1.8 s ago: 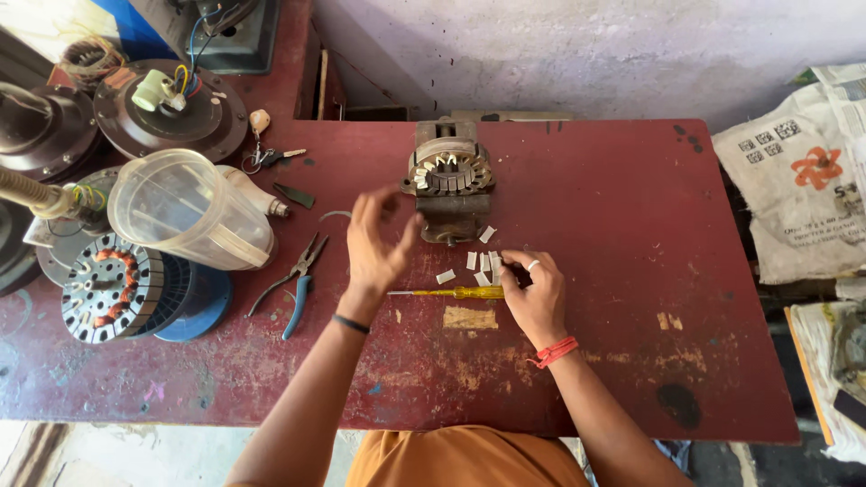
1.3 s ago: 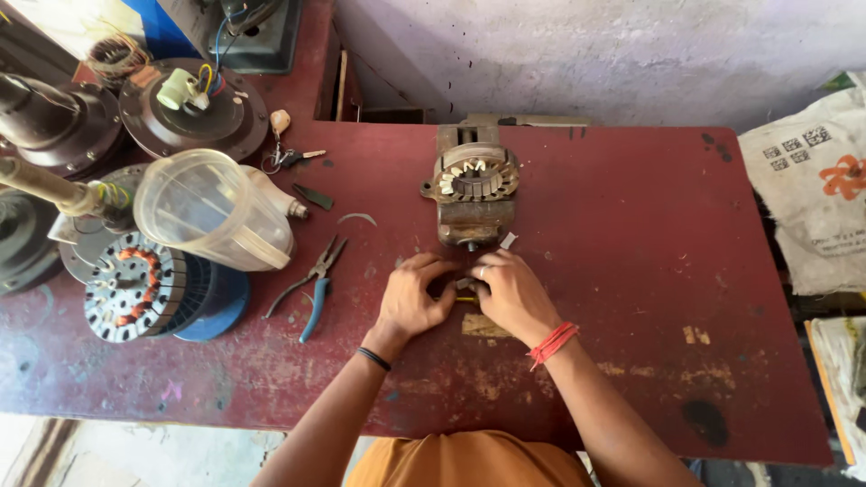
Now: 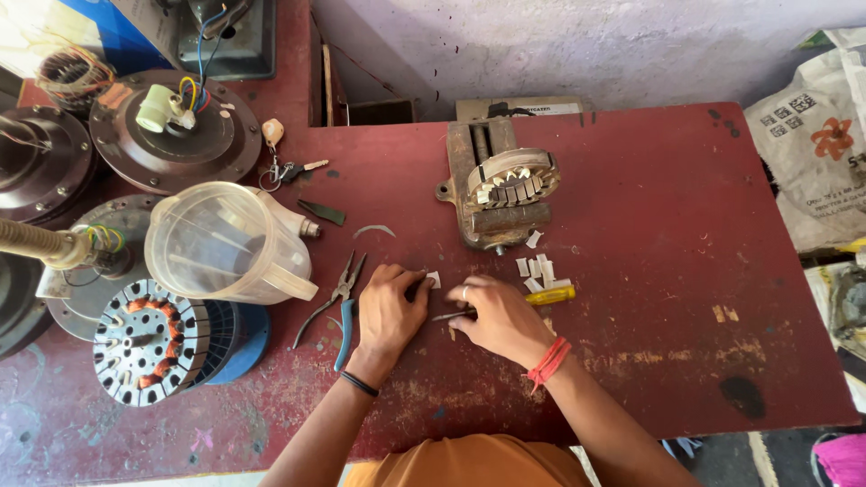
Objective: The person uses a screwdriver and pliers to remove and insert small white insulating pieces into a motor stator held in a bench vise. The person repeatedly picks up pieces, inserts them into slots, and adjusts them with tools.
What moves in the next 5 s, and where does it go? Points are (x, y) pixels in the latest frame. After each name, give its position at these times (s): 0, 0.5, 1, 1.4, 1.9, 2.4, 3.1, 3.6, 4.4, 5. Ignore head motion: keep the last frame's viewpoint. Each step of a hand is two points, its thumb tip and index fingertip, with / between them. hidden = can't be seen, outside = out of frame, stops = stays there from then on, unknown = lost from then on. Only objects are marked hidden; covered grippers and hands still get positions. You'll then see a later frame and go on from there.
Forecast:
yellow-handled screwdriver: (507, 304) (537, 316) (520, 314) (524, 306) (514, 300) (507, 292) (498, 302) (501, 305) hidden hidden
left hand: (426, 281)/(421, 276) (426, 287)/(431, 271) (430, 285)/(439, 273) (439, 287)/(442, 269) (427, 282)/(428, 271) (426, 280)/(430, 266) (427, 279)/(431, 265) (426, 279)/(432, 267) stops
right hand: (454, 323)/(456, 301) (478, 297)/(471, 285) (465, 291)/(461, 276) (468, 292)/(464, 286) (462, 285)/(456, 274) (460, 283)/(452, 269) (460, 290)/(449, 275) (454, 289)/(448, 276) (464, 297)/(466, 299) (470, 302)/(460, 283)

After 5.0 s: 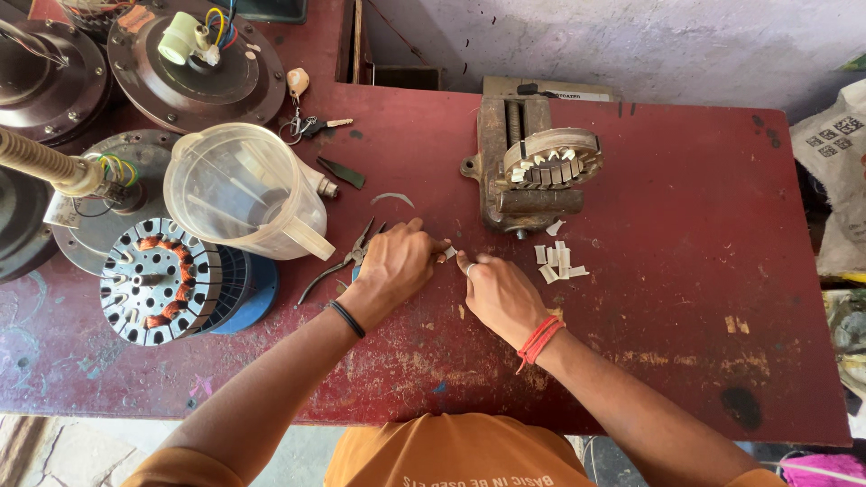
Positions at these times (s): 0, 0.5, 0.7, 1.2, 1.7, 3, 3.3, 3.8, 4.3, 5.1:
right hand: (480, 285)/(472, 265) (479, 287)/(467, 262) (477, 278)/(468, 254) (472, 278)/(456, 265) (469, 279)/(451, 267) (477, 270)/(468, 251) (473, 265)/(465, 250) (476, 268)/(474, 264) (475, 274)/(473, 268) (476, 287)/(469, 265)

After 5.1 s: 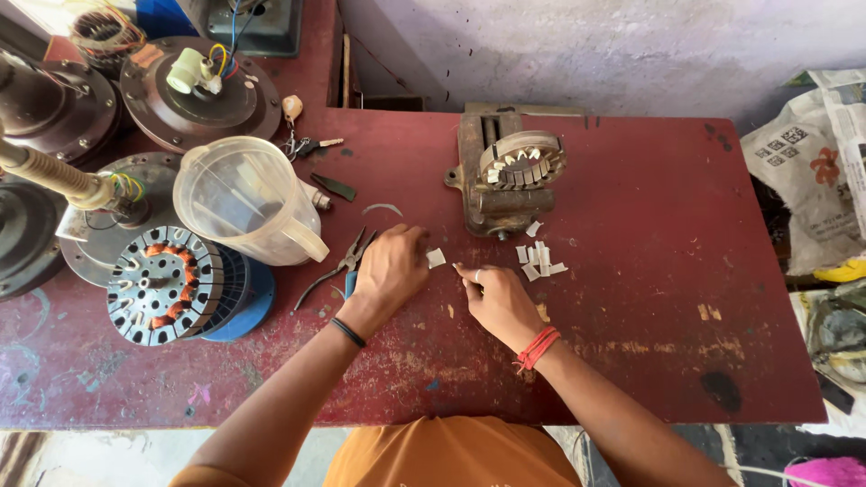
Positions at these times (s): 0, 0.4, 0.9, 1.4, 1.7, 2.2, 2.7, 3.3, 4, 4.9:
yellow-handled screwdriver: (506, 302) (510, 301) (509, 288) (504, 283) (504, 282) (507, 282) (525, 289) (507, 285) (507, 285) (518, 287)
left hand: (422, 257)/(424, 240) (423, 262)/(439, 241) (424, 259)/(437, 251) (426, 259)/(439, 251) (429, 258)/(441, 250) (429, 260)/(441, 250) (425, 259)/(443, 247) (425, 260)/(440, 249) (427, 261)/(440, 249) (435, 251)/(431, 238)
right hand: (467, 283)/(459, 262) (469, 288)/(460, 271) (462, 280)/(446, 269) (460, 280)/(443, 270) (461, 278)/(443, 269) (463, 279)/(445, 267) (474, 279)/(455, 268) (460, 284)/(448, 273) (464, 282)/(446, 266) (480, 276)/(465, 254)

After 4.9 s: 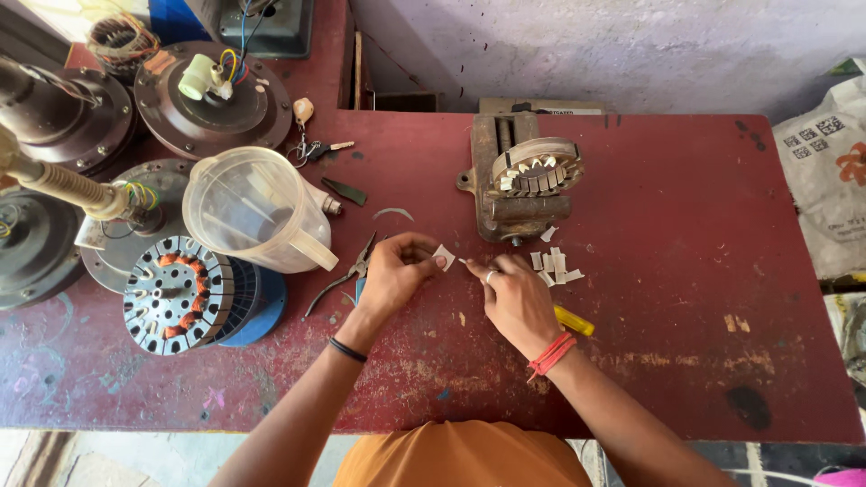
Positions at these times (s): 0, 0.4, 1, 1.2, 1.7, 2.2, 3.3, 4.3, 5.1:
small white insulating piece: (442, 257) (460, 257) (470, 250) (468, 263) (463, 303) (486, 257) (513, 193) stops
left hand: (443, 259)/(438, 245) (451, 252)/(467, 245) (467, 255)/(469, 255) (459, 263)/(463, 249) (452, 298)/(463, 298) (481, 250)/(481, 245) (462, 251)/(461, 244) (462, 254)/(460, 247) (488, 232)/(470, 174)
right hand: (489, 284)/(474, 262) (472, 269)/(470, 249) (479, 257)/(472, 253) (479, 265)/(475, 256) (474, 313)/(475, 309) (484, 275)/(490, 244) (514, 199)/(519, 201) (514, 190)/(512, 194) (503, 205)/(508, 195)

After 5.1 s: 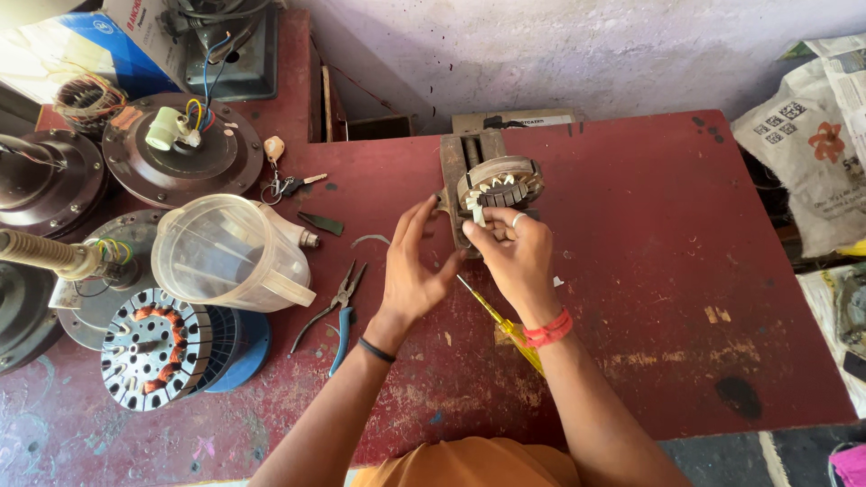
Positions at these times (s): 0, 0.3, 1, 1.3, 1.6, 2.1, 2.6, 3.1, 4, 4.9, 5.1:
left hand: (460, 254)/(435, 199) (472, 237)/(456, 180) (471, 224)/(466, 183) (465, 217)/(465, 186) (465, 220)/(465, 186) (459, 220)/(466, 186) (438, 200)/(472, 174) (440, 196)/(474, 175) (480, 219)/(464, 176) (481, 221)/(471, 169) (476, 223)/(466, 178)
right hand: (471, 226)/(476, 215) (478, 224)/(482, 212) (481, 222)/(490, 212) (478, 218)/(488, 212) (477, 214)/(489, 211) (478, 217)/(491, 214) (465, 234)/(481, 216) (465, 236)/(479, 217) (506, 200)/(527, 168) (515, 201)/(535, 170) (515, 200)/(535, 172)

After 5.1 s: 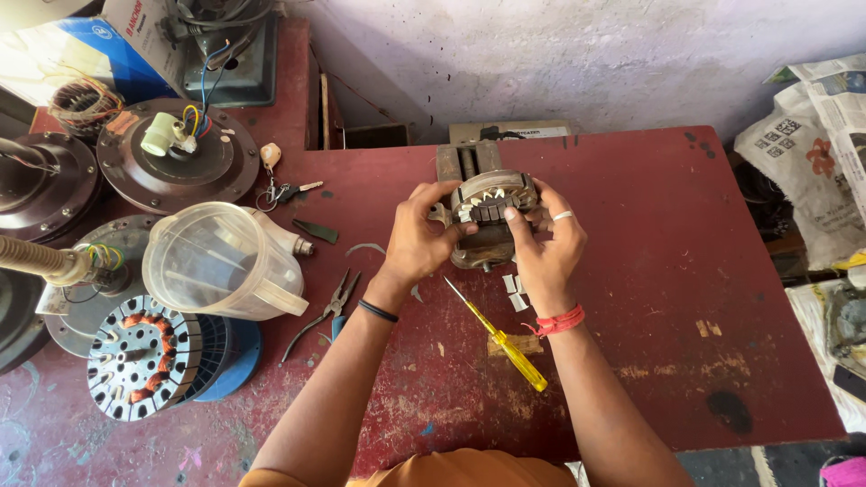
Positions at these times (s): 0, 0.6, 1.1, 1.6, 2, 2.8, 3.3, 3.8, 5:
small white insulating piece: hidden hidden hidden hidden (518, 255) (521, 257) (519, 256) (474, 284) (414, 284)
left hand: (471, 231)/(461, 186) (470, 227)/(457, 198) (468, 227)/(456, 195) (466, 228)/(455, 193) (406, 254)/(394, 227) (403, 268)/(401, 257) (404, 269)/(403, 258) (395, 270)/(398, 254) (404, 283)/(405, 277)
right hand: (510, 209)/(529, 181) (479, 231)/(482, 203) (478, 238)/(476, 208) (478, 239)/(476, 203) (536, 265)/(538, 254) (519, 259)/(522, 256) (516, 262)/(525, 255) (476, 293)/(478, 289) (458, 310)/(467, 288)

